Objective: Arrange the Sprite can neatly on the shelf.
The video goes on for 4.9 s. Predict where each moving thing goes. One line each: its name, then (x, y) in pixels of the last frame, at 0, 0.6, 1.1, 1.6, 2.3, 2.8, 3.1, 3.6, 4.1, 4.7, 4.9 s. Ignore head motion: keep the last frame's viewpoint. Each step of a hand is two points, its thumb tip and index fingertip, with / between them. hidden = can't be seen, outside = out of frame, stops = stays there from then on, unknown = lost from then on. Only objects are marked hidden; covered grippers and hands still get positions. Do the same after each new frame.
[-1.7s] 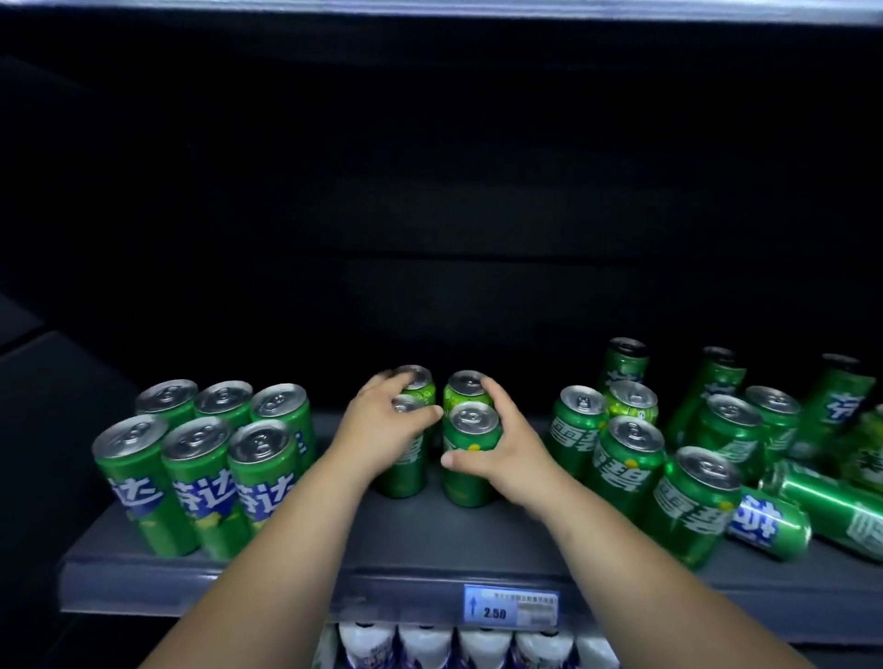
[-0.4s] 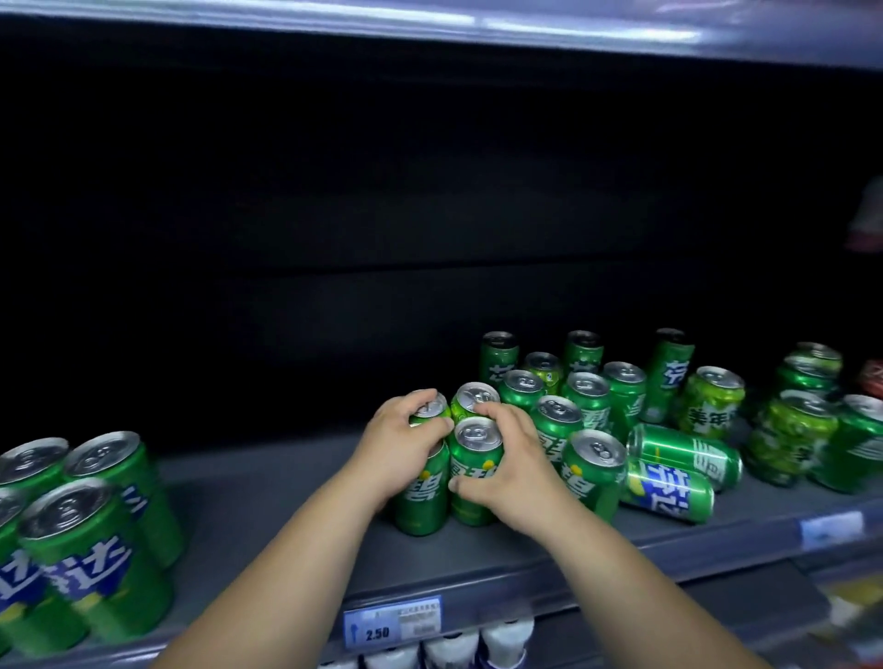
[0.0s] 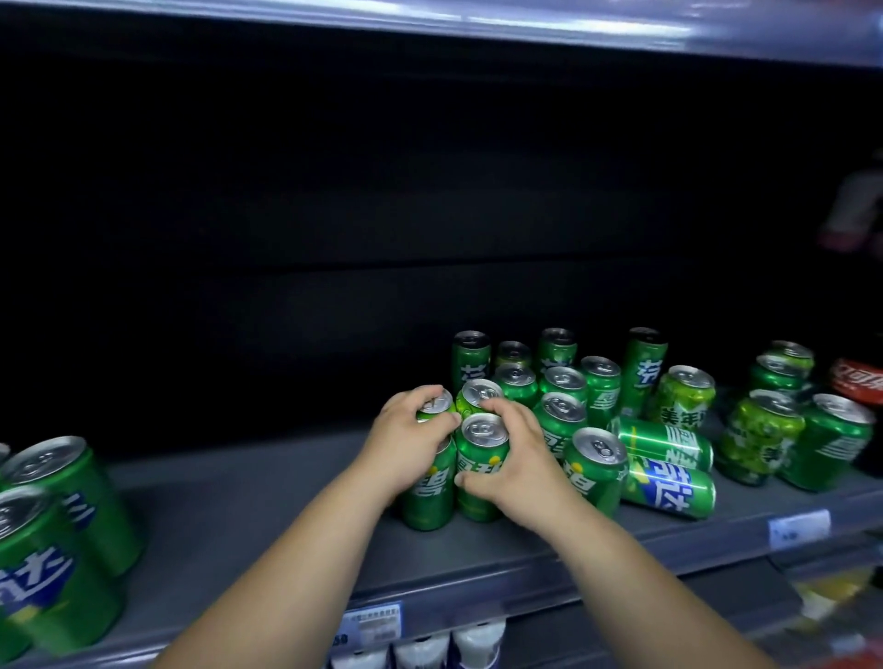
tall green Fanta can: (470, 361) (470, 361) (472, 354) (471, 340) (494, 337) (420, 330) (220, 459) (160, 551) (147, 544) (121, 503) (111, 505)
tall green Fanta can: (556, 355) (556, 355) (556, 355) (553, 357) (554, 338) (485, 328) (325, 412) (274, 506) (270, 506) (252, 509) (233, 514)
left hand: (457, 415)/(448, 388) (463, 400)/(444, 368) (493, 372)/(475, 349) (485, 348)/(463, 306) (507, 352)/(488, 304) (445, 338)/(407, 275) (242, 446)/(193, 383) (186, 525)/(158, 459) (152, 499)/(184, 445) (129, 462)/(154, 426) (125, 458)/(150, 426)
right hand: (458, 478)/(477, 403) (464, 456)/(485, 382) (510, 386)/(520, 332) (550, 363)/(575, 319) (550, 343)/(571, 306) (486, 341)/(510, 272) (300, 414)/(325, 352) (225, 499)/(261, 427) (247, 536)/(266, 469) (236, 534)/(250, 470) (218, 537)/(233, 473)

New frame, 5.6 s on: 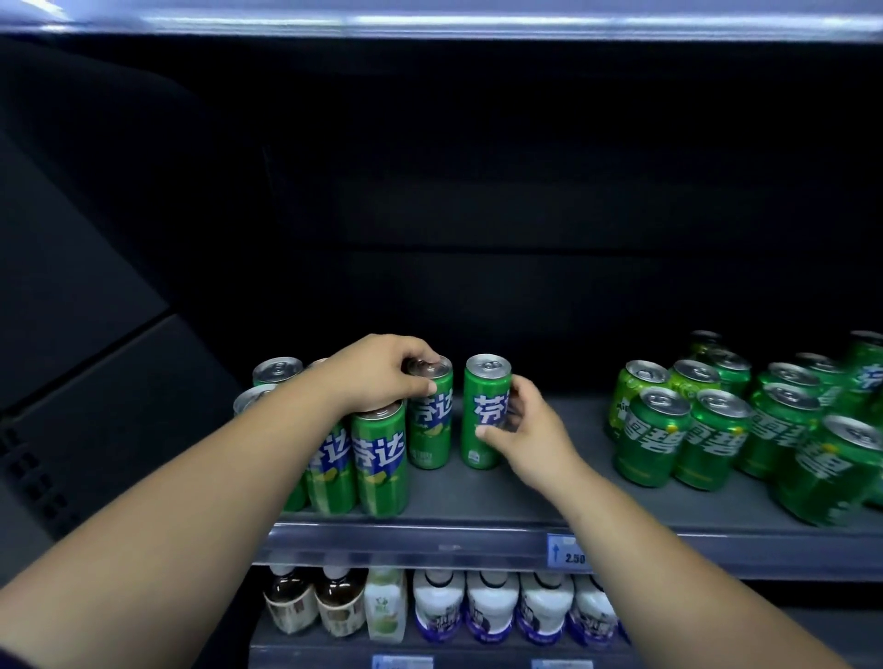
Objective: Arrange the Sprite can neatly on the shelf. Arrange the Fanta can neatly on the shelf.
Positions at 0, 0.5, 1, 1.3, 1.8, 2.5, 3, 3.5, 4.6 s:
tall green Fanta can: (862, 372) (862, 372) (862, 372) (862, 372) (862, 372) (862, 372) (862, 372) (863, 377) outside
left hand: (434, 387)/(441, 362) (433, 390)/(436, 368) (435, 392)/(432, 364) (467, 363)/(464, 337) (807, 554)/(813, 525) outside outside outside/(851, 333) outside
right hand: (475, 435)/(492, 383) (460, 448)/(483, 397) (464, 446)/(479, 395) (529, 452)/(547, 398) (877, 511)/outside outside outside outside outside

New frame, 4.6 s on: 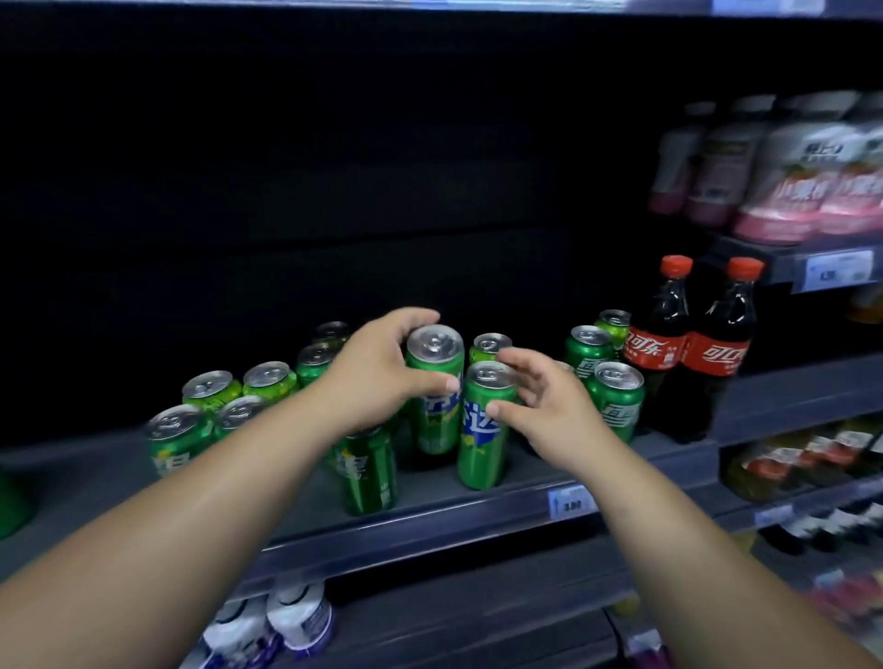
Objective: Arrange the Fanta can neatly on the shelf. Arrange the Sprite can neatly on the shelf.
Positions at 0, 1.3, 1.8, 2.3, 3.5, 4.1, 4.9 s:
tall green Fanta can: (435, 390) outside outside outside outside outside outside
tall green Fanta can: (486, 425) (39, 462) outside outside outside outside outside
left hand: (457, 390)/(440, 320) outside outside outside outside outside outside
right hand: (485, 410)/(492, 355) (56, 448)/(46, 370) outside outside outside stops

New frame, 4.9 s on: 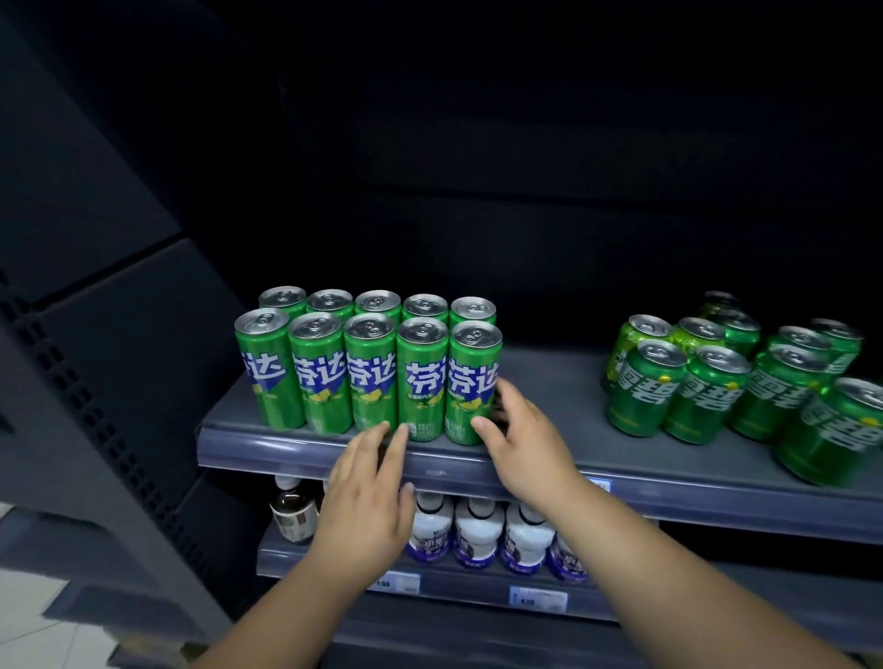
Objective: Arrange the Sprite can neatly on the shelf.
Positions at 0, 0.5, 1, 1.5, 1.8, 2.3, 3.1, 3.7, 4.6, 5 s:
green Sprite can: (644, 388) (644, 388) (647, 387) (647, 385) (672, 379) (716, 384) (583, 363) (567, 355) stops
green Sprite can: (706, 395) (706, 395) (712, 394) (714, 390) (738, 393) (784, 397) (637, 373) (616, 360) stops
lime-green Mirinda can: (636, 346) (636, 346) (636, 346) (636, 346) (662, 336) (713, 352) stops
lime-green Mirinda can: (694, 342) (694, 342) (694, 342) (694, 342) (716, 344) (767, 365) stops
green Sprite can: (835, 430) (835, 430) (835, 430) (835, 430) (835, 430) (835, 430) (835, 430) (835, 430) (835, 430) (875, 436)
left hand: (406, 484)/(398, 430) (527, 493)/(534, 449) (657, 423)/(634, 363) (681, 416)/(647, 328) (701, 410)/(691, 324) (747, 412)/(706, 354) (617, 396)/(572, 345) (592, 387)/(553, 344) outside/(857, 428) outside/(866, 424)
right hand: (475, 416)/(483, 373) (567, 423)/(578, 386) (701, 413)/(752, 376) (707, 402)/(746, 353) (728, 404)/(773, 357) (770, 413)/(810, 366) (624, 406)/(643, 363) (603, 394)/(619, 347) outside outside

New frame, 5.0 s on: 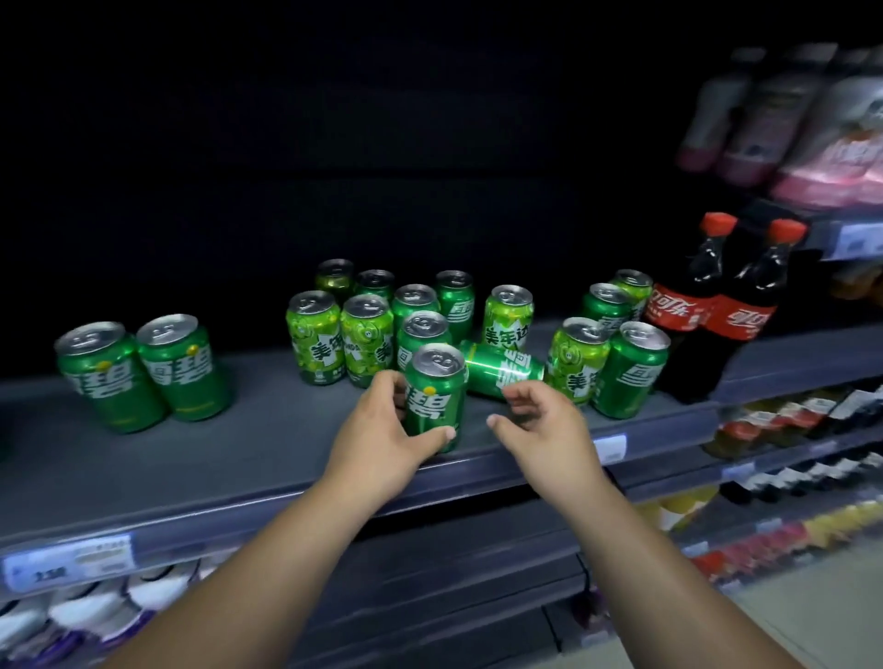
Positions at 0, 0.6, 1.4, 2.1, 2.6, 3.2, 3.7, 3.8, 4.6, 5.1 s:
green Sprite can: (110, 378) (110, 378) (110, 378) (110, 378) (110, 378) (109, 372) (108, 382) (106, 383) (90, 389) (86, 380)
green Sprite can: (435, 396) (341, 401) (65, 446) (76, 453) (72, 454) (65, 457) stops
green Sprite can: (424, 342) (419, 361) (157, 430) (171, 440) (161, 442) stops
left hand: (456, 432)/(415, 388) (367, 448)/(325, 389) (110, 494)/(35, 439) (104, 510)/(49, 433) (105, 507)/(52, 441) (72, 368)/(75, 338) (79, 382)/(89, 350) (68, 386)/(91, 356) (53, 372)/(71, 345) (10, 355)/(17, 321)
right hand: (487, 419)/(499, 397) (410, 381)/(446, 346) (150, 461)/(186, 402) (165, 479)/(187, 407) (155, 482)/(177, 410) (178, 366)/(206, 318) (179, 373)/(183, 337) (182, 364)/(178, 342) (182, 369)/(176, 340) (191, 368)/(197, 335)

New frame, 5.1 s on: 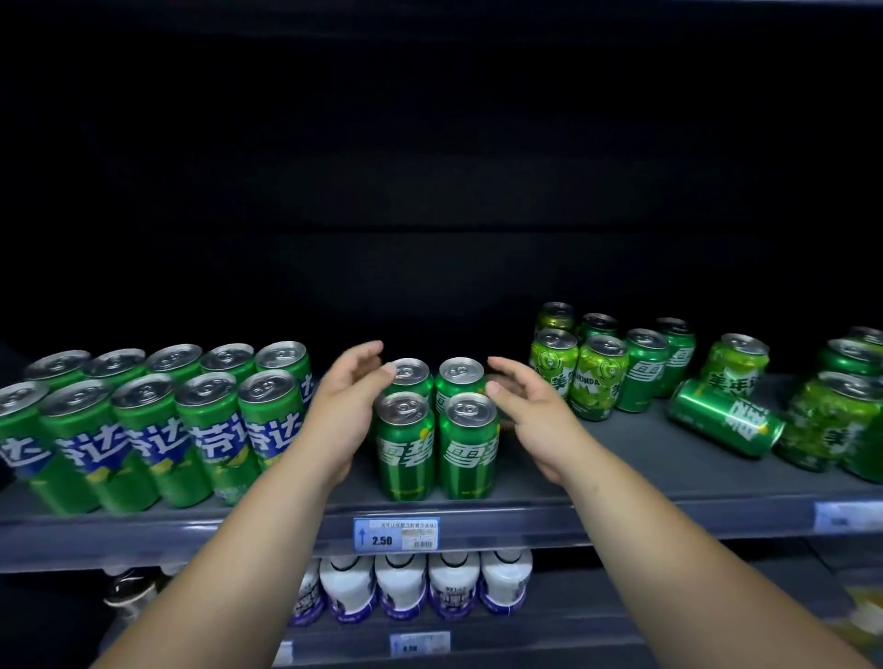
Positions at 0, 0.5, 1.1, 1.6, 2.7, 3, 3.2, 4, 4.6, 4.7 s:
green Sprite can: (726, 417) (726, 417) (745, 418) (719, 423) (522, 403) (513, 398) (515, 387) stops
green Sprite can: (640, 370) (640, 370) (640, 370) (640, 370) (640, 370) (640, 370) (640, 370) (671, 382) (546, 434) (541, 434)
left hand: (392, 364)/(387, 340) (656, 450)/(657, 429) (742, 450)/(743, 397) (735, 459)/(708, 397) (501, 442)/(470, 403) (502, 442)/(469, 403) (541, 440)/(521, 389) (635, 414)/(618, 376) (496, 464)/(479, 407) (492, 483)/(478, 407)
right hand: (488, 386)/(487, 360) (693, 463)/(694, 437) (800, 468)/(792, 432) (758, 458)/(767, 404) (519, 407)/(525, 363) (510, 403)/(519, 360) (538, 402)/(545, 363) (668, 383)/(696, 367) (551, 435)/(558, 408) (545, 436)/(553, 408)

